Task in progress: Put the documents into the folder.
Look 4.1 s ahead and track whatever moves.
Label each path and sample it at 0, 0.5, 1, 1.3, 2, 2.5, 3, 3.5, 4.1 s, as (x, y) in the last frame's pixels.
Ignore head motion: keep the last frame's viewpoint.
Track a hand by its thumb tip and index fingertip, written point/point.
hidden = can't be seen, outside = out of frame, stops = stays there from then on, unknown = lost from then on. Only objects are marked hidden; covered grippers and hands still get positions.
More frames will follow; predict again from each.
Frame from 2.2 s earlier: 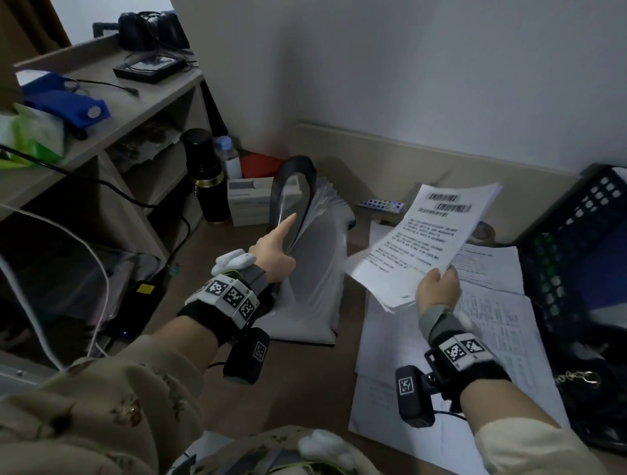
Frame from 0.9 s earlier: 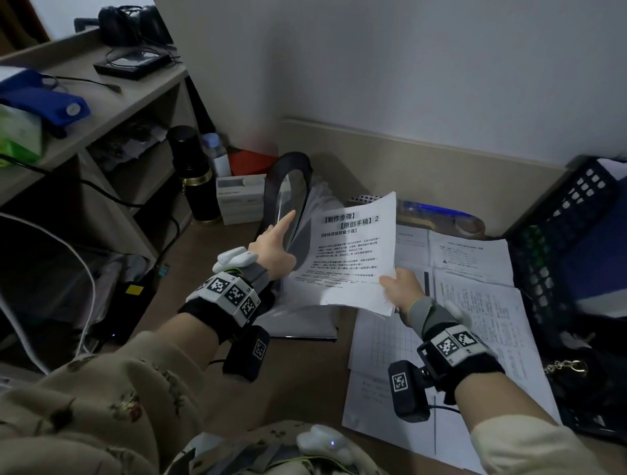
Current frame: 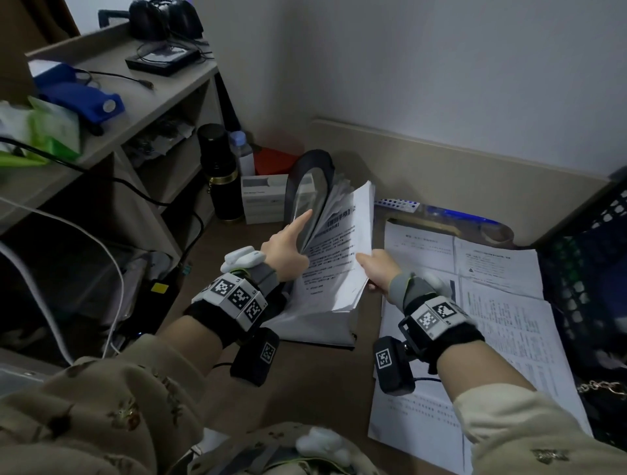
accordion file folder: (313, 245) (330, 255) (345, 253) (346, 249) (345, 244) (349, 242) (356, 245) (359, 240) (363, 242)
document with bold heading: (335, 255) (336, 250) (354, 250) (357, 246) hidden hidden hidden hidden hidden
table sheet with dark stripe: (407, 323) (407, 323) (407, 323) (407, 323) (407, 323) (407, 323) (407, 323) (421, 323) (402, 323)
left hand: (296, 259)/(311, 207) (300, 252)/(317, 199) (320, 250)/(335, 197) (325, 247)/(337, 195) (344, 236)/(322, 196) (331, 247)/(324, 196) (326, 245)/(334, 195) (330, 242)/(334, 192) (334, 245)/(340, 194)
right hand: (357, 257)/(360, 265) (352, 246)/(355, 262) (374, 266)/(369, 268) (379, 247)/(394, 231) (340, 246)/(335, 244) (332, 256)/(325, 255) (395, 249)/(392, 235) (419, 330)/(420, 313) (420, 323)/(444, 311)

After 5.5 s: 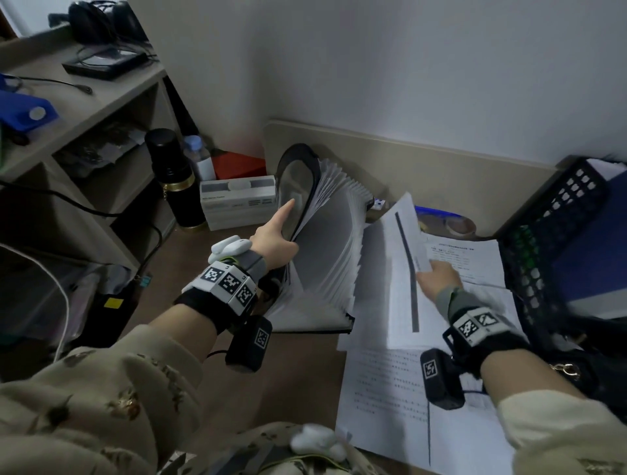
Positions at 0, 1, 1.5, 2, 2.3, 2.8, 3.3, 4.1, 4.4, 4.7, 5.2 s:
accordion file folder: (318, 245) (314, 244) (314, 246) (312, 241) (309, 242) (305, 235) (307, 242) (300, 238) stops
table sheet with dark stripe: (389, 276) (399, 225) (407, 178) (368, 238) (354, 240) (333, 240) (315, 243) (303, 237) hidden hidden hidden
left hand: (291, 250)/(296, 198) (287, 248)/(292, 197) (289, 247)/(291, 198) (293, 244)/(292, 194) (292, 244)/(294, 192) (291, 244)/(295, 193) (286, 245)/(292, 194) (281, 239)/(281, 191) (292, 227)/(276, 191) (302, 231)/(276, 193) (283, 238)/(277, 193)
right hand: (420, 274)/(416, 269) (437, 235)/(435, 239) (444, 204)/(444, 211) (405, 257)/(399, 258) (395, 259)/(384, 259) (361, 242)/(354, 247) (333, 238)/(330, 262) (318, 244)/(333, 219) (292, 255)/(284, 255) (293, 257)/(287, 256) (367, 234)/(356, 228)

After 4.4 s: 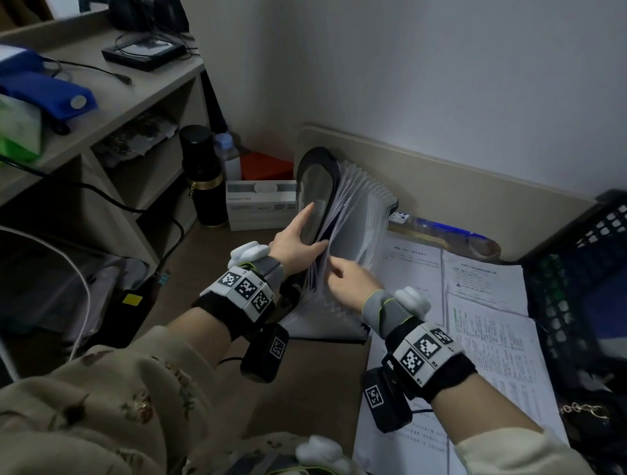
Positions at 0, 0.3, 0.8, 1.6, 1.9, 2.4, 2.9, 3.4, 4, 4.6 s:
printed text document: (404, 392) (404, 392) (404, 392) (394, 382) (380, 368) (366, 369) (360, 368) (398, 309) (397, 314) (397, 301)
left hand: (326, 241)/(311, 201) (337, 246)/(311, 203) (316, 251)/(312, 203) (314, 251)/(307, 202) (311, 250)/(304, 201) (311, 250)/(304, 202) (311, 251)/(306, 203) (315, 251)/(309, 204) (313, 250)/(307, 202) (321, 254)/(315, 205)
right hand: (324, 270)/(314, 267) (325, 272)/(317, 269) (402, 254)/(390, 247) (365, 343)/(374, 324) (366, 324)/(365, 304) (394, 360)/(428, 354) (398, 342)/(394, 345) (442, 283)/(440, 283) (408, 285)/(420, 285) (415, 284)/(422, 287)

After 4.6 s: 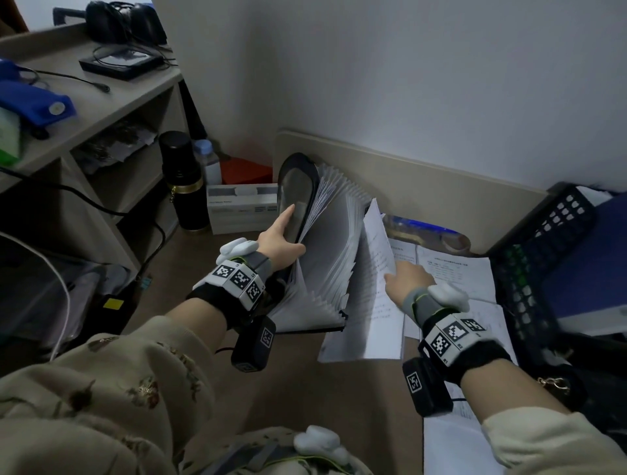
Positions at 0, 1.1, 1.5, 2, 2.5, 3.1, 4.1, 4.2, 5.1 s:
accordion file folder: (318, 248) (314, 247) (312, 246) (306, 245) (313, 248) (311, 250) (309, 248) stops
printed text document: (372, 289) (374, 215) (357, 242) (328, 236) (318, 245) (312, 242) (307, 242) (307, 241) hidden
right hand: (389, 273)/(396, 276) (407, 207)/(409, 216) (395, 239)/(395, 241) (361, 242)/(353, 246) (330, 252)/(334, 269) (326, 254)/(335, 269) (322, 256)/(325, 237) (319, 256)/(326, 226) (339, 240)/(334, 223)

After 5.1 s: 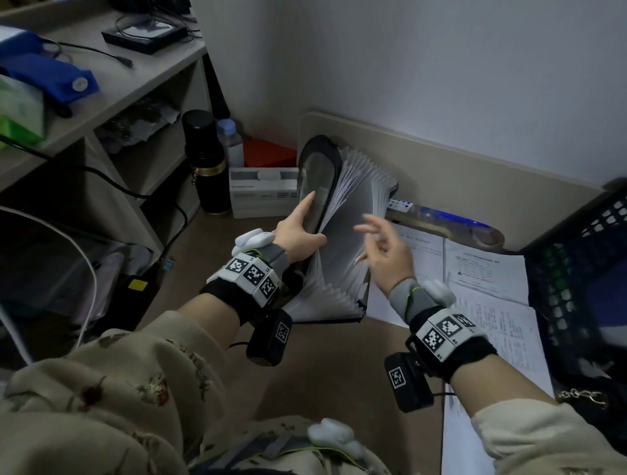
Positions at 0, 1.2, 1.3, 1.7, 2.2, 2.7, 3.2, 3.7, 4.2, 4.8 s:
document with sparse title page: (411, 269) (386, 303) (384, 304) (383, 305) (382, 298) (385, 297) (386, 289) (444, 190) (444, 183) (384, 230)
right hand: (368, 234)/(362, 216) (370, 321)/(364, 311) (383, 321)/(391, 311) (385, 338)/(412, 337) (388, 315)/(386, 327) (380, 315)/(382, 317) (401, 299)/(399, 297) (462, 219)/(458, 226) (468, 213)/(456, 222) (422, 245)/(415, 252)

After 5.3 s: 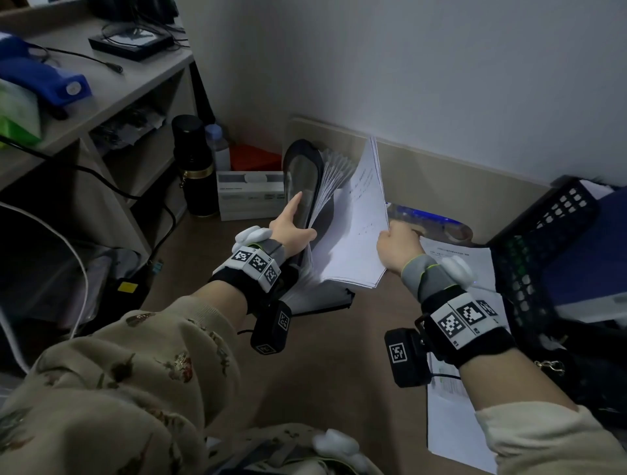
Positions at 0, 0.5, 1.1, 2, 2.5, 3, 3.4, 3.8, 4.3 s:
accordion file folder: (315, 230) (317, 229) (318, 228) (318, 228) (317, 226) (316, 225) (319, 229) (338, 241) (350, 241)
document with sparse title page: (351, 225) (330, 224) (323, 224) (318, 224) (318, 224) hidden hidden hidden hidden
left hand: (312, 235)/(303, 191) (305, 232)/(296, 189) (304, 230)/(294, 188) (299, 229)/(292, 188) (302, 226)/(289, 186) (316, 221)/(286, 187) (296, 228)/(285, 185) (316, 238)/(306, 194) (332, 244)/(323, 200)
right hand: (386, 237)/(381, 245) (345, 233)/(353, 231) (342, 222)/(333, 235) (339, 242)/(352, 214) (324, 224)/(343, 201) (321, 252)/(301, 245) (341, 261)/(317, 256) (366, 269)/(348, 260) (421, 290)/(426, 271)

